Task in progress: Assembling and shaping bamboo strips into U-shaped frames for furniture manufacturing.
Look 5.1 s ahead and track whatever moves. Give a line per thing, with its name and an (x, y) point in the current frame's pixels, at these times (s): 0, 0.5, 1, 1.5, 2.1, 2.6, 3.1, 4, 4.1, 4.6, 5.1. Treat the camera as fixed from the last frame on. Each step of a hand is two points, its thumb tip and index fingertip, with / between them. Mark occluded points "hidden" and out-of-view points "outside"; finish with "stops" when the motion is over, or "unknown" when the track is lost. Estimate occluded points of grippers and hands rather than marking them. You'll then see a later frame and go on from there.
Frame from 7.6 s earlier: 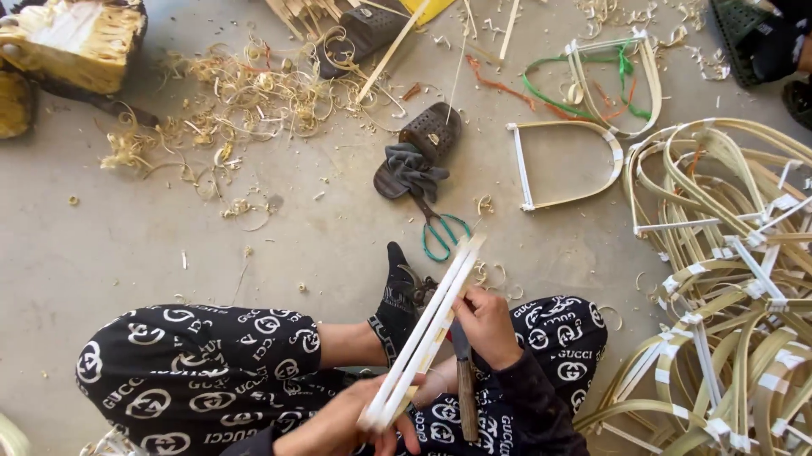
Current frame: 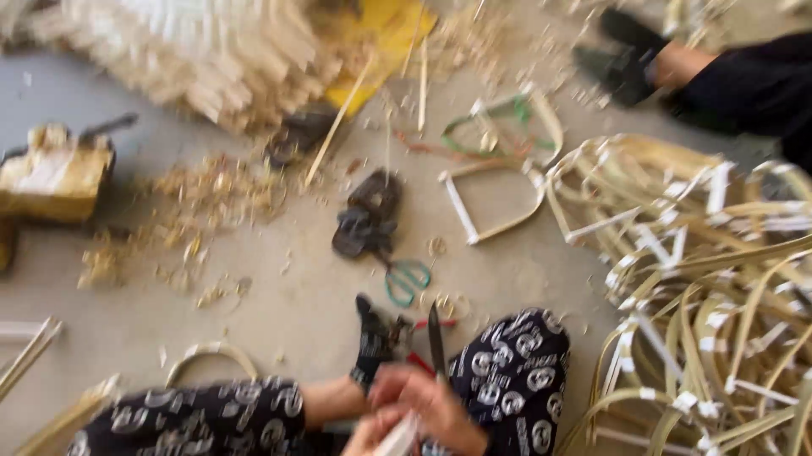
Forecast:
U-shaped bamboo frame with white crossbar: hidden outside outside (267, 418) outside outside outside outside outside outside (270, 424)
knife with wooden handle: (436, 345) (411, 380) (427, 348) (443, 299) stops
red-handled pruning shears: (403, 337) (403, 337) (403, 337) (403, 337) (416, 366) (404, 376) (417, 379) (343, 427) (335, 430) (328, 426) (376, 370)
right hand: (409, 394)/(385, 377) (421, 397)/(428, 357) (443, 360)/(447, 311) (418, 352)/(410, 338) (407, 362)/(406, 332) (413, 375)/(406, 348) (422, 387)/(417, 339) (363, 444)/(346, 390) (352, 442)/(332, 394) (333, 431)/(322, 408) (369, 367)/(356, 363)

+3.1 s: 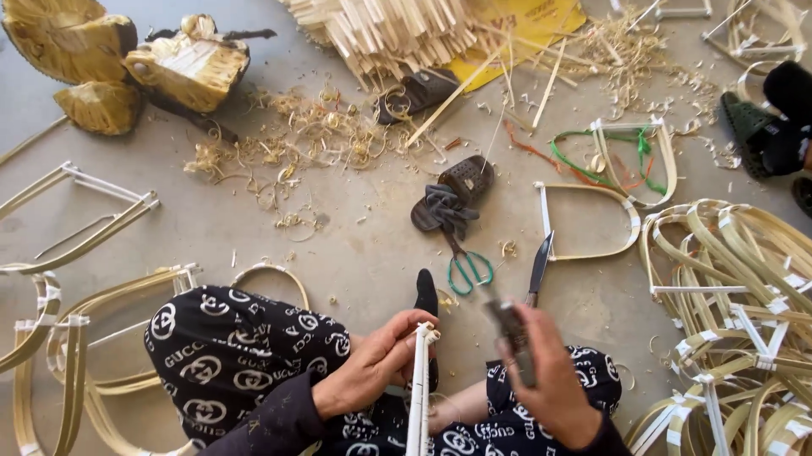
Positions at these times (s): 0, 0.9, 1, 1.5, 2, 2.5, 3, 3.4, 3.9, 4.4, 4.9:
U-shaped bamboo frame with white crossbar: (420, 390) (388, 404) (374, 409) (386, 411) (360, 329) (429, 373) (404, 379) (388, 386) (373, 396) (344, 400) (389, 278)
red-handled pruning shears: (510, 336) (420, 355) (413, 355) (402, 350) (459, 319) (481, 317) (538, 340) (466, 329) (420, 343) (412, 325) (429, 321)
left hand: (418, 337)/(437, 327) (391, 345)/(408, 345) (381, 347)/(400, 347) (371, 344)/(388, 346) (301, 253)/(313, 232) (438, 330)/(451, 297) (417, 329)/(432, 315) (393, 336)/(409, 321) (386, 341)/(403, 330) (370, 325)/(385, 317) (333, 234)/(331, 199)
right hand: (500, 347)/(511, 303) (421, 378)/(419, 328) (412, 373)/(406, 326) (393, 359)/(389, 336) (441, 316)/(428, 309) (442, 336)/(431, 330) (497, 337)/(517, 304) (442, 354)/(446, 317) (412, 364)/(413, 325) (402, 339)/(409, 331) (451, 320)/(438, 299)

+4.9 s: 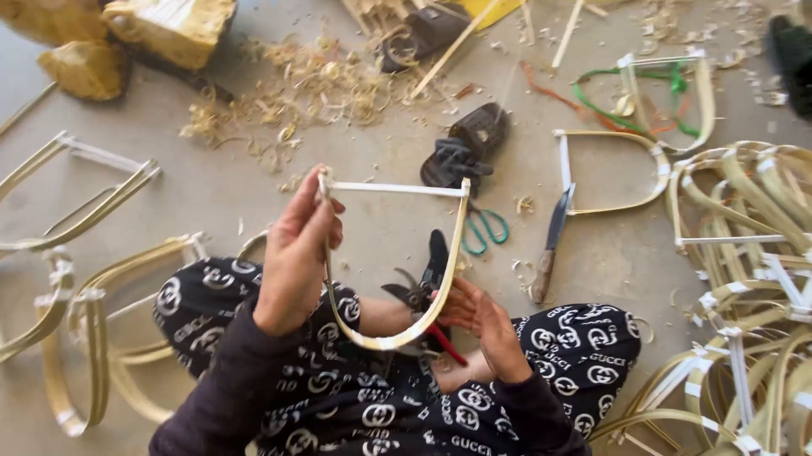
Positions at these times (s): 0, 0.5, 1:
U-shaped bamboo frame with white crossbar: (393, 260) (506, 266) (531, 252)
left hand: (329, 214)/(327, 175) (456, 347)/(468, 272) (417, 301)/(426, 269)
right hand: (463, 302)/(449, 278) (501, 285)/(496, 274) (539, 275)/(545, 255)

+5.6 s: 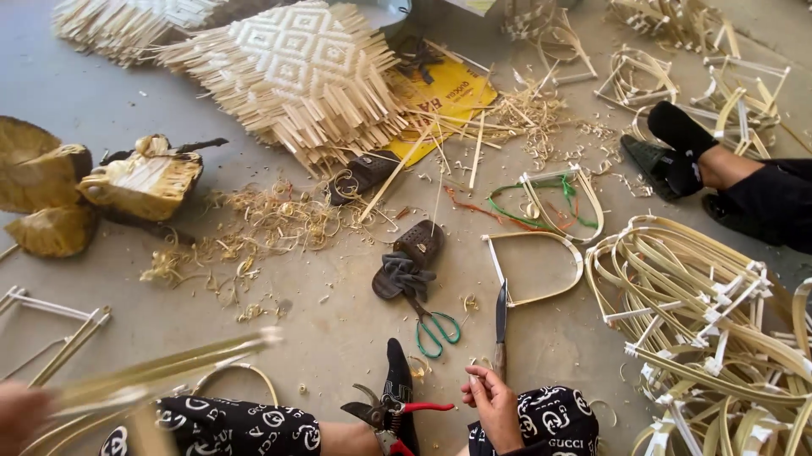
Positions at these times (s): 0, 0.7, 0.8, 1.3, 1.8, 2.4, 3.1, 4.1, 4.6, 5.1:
U-shaped bamboo frame with white crossbar: (159, 374) (329, 283) stops
U-shaped bamboo frame with white crossbar: hidden (299, 414) (327, 416) (394, 388) (307, 400) (382, 389) (412, 428) (409, 449) (394, 428) (381, 420)
left hand: outside/(18, 402) (233, 347)/(263, 381) (267, 337)/(296, 369) (326, 339)/(326, 302) (322, 340)/(342, 327) (371, 388)/(372, 378) (405, 424)/(412, 419) (407, 449)/(423, 450) (395, 426)/(402, 425) (365, 425)/(375, 424)
right hand: (473, 380)/(467, 370) (440, 387)/(418, 384) (435, 389)/(394, 395) (473, 377)/(458, 371) (442, 367)/(432, 352) (405, 381)/(397, 369) (431, 412)/(429, 411) (429, 439)/(433, 435) (406, 421)/(413, 412) (388, 416)/(398, 412)

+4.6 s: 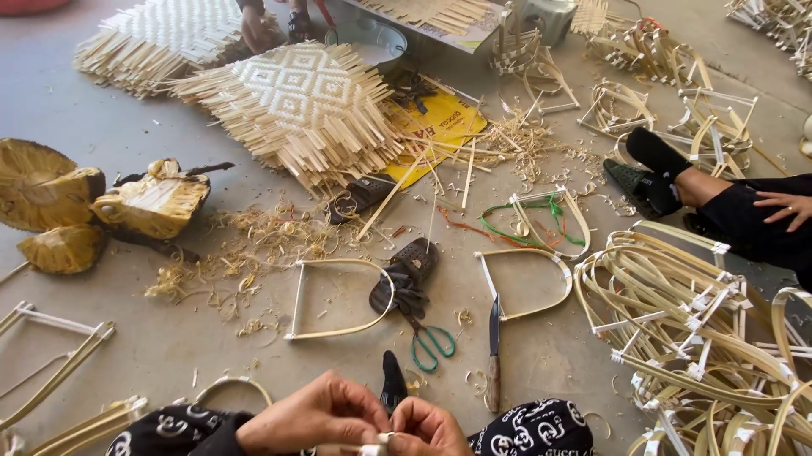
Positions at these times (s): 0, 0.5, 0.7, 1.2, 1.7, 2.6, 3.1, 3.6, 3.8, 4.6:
U-shaped bamboo frame with white crossbar: (376, 447) (363, 441) (366, 455) (382, 395) (402, 388) (405, 397) (399, 409) (409, 422) (414, 425) (396, 379)
left hand: (375, 440)/(382, 441) (347, 442)/(357, 443) (360, 425)/(371, 421) (348, 378)/(350, 361) (355, 401)/(357, 393) (368, 409)/(363, 409) (354, 405)/(369, 407) (362, 422)/(369, 418) (368, 425)/(373, 424) (364, 419)/(372, 411)
right hand: (388, 443)/(395, 435) (370, 439)/(380, 435) (379, 420)/(386, 416) (446, 389)/(436, 364) (381, 406)/(390, 381) (363, 417)/(375, 420) (355, 454)/(382, 419) (371, 431)/(376, 434) (371, 448)/(375, 450) (370, 444)/(377, 436)

